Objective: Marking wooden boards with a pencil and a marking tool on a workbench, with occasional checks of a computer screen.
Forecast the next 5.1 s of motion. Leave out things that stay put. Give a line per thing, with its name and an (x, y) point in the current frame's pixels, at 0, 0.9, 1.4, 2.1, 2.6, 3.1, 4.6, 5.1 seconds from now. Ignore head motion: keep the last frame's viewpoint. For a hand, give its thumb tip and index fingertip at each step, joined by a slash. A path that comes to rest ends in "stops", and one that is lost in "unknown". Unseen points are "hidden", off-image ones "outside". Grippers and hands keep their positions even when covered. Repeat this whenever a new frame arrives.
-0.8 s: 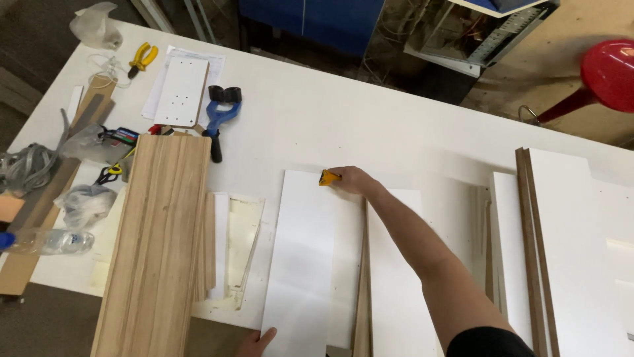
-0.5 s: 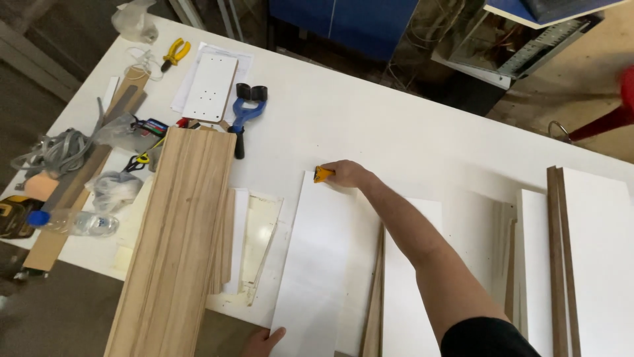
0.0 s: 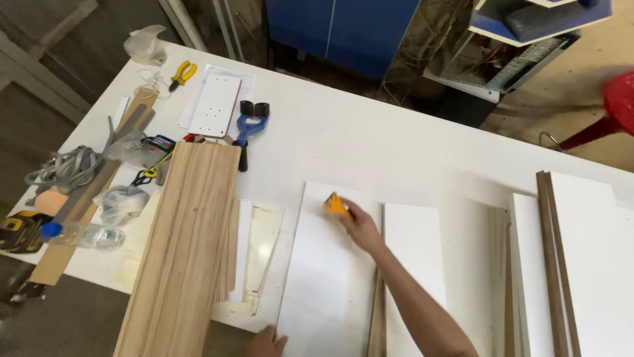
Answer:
yellow-handled scraper tool: (337, 206) (391, 356) (372, 352) (346, 347) outside outside outside outside
left hand: (286, 335)/(274, 341) (361, 219)/(352, 192) (358, 240)/(345, 209) outside outside outside/(275, 356) outside/(273, 355) outside/(273, 353)
right hand: (340, 215)/(340, 199) outside/(389, 342) unknown

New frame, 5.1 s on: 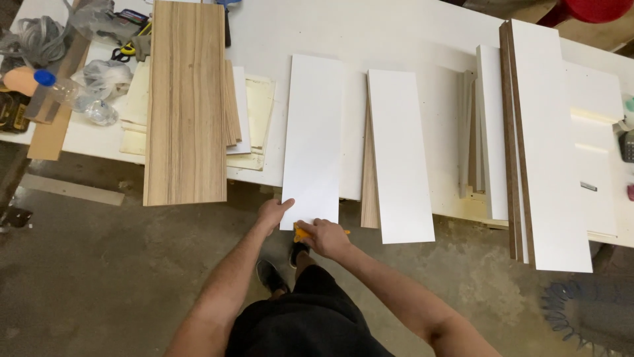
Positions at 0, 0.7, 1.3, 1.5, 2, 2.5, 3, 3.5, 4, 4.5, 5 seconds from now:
yellow-handled scraper tool: (302, 233) (292, 232) (295, 246) (292, 257) (269, 268) (287, 273) (385, 309) (400, 286) (425, 260) (429, 249) (457, 229)
narrow white laminated board: (313, 140) (313, 140) (313, 140) (313, 140) (313, 140) (313, 140) (313, 140) (313, 140) (313, 140) (307, 145) (295, 141)
left hand: (297, 199)/(281, 205) (295, 201)/(282, 207) (282, 227)/(276, 233) (283, 252)/(281, 249) (197, 292)/(196, 300) (239, 270)/(241, 267) (282, 231)/(275, 241) (298, 235)/(293, 231) (331, 232)/(312, 210) (324, 239)/(325, 236) (301, 235)/(305, 231)
right hand: (304, 241)/(299, 223) (292, 240)/(289, 222) (293, 257)/(297, 236) (290, 266)/(294, 246) (290, 263)/(272, 236) (287, 280)/(279, 263) (379, 304)/(372, 294) (395, 286)/(385, 279) (420, 260)/(409, 256) (424, 251)/(413, 246) (449, 226)/(444, 230)

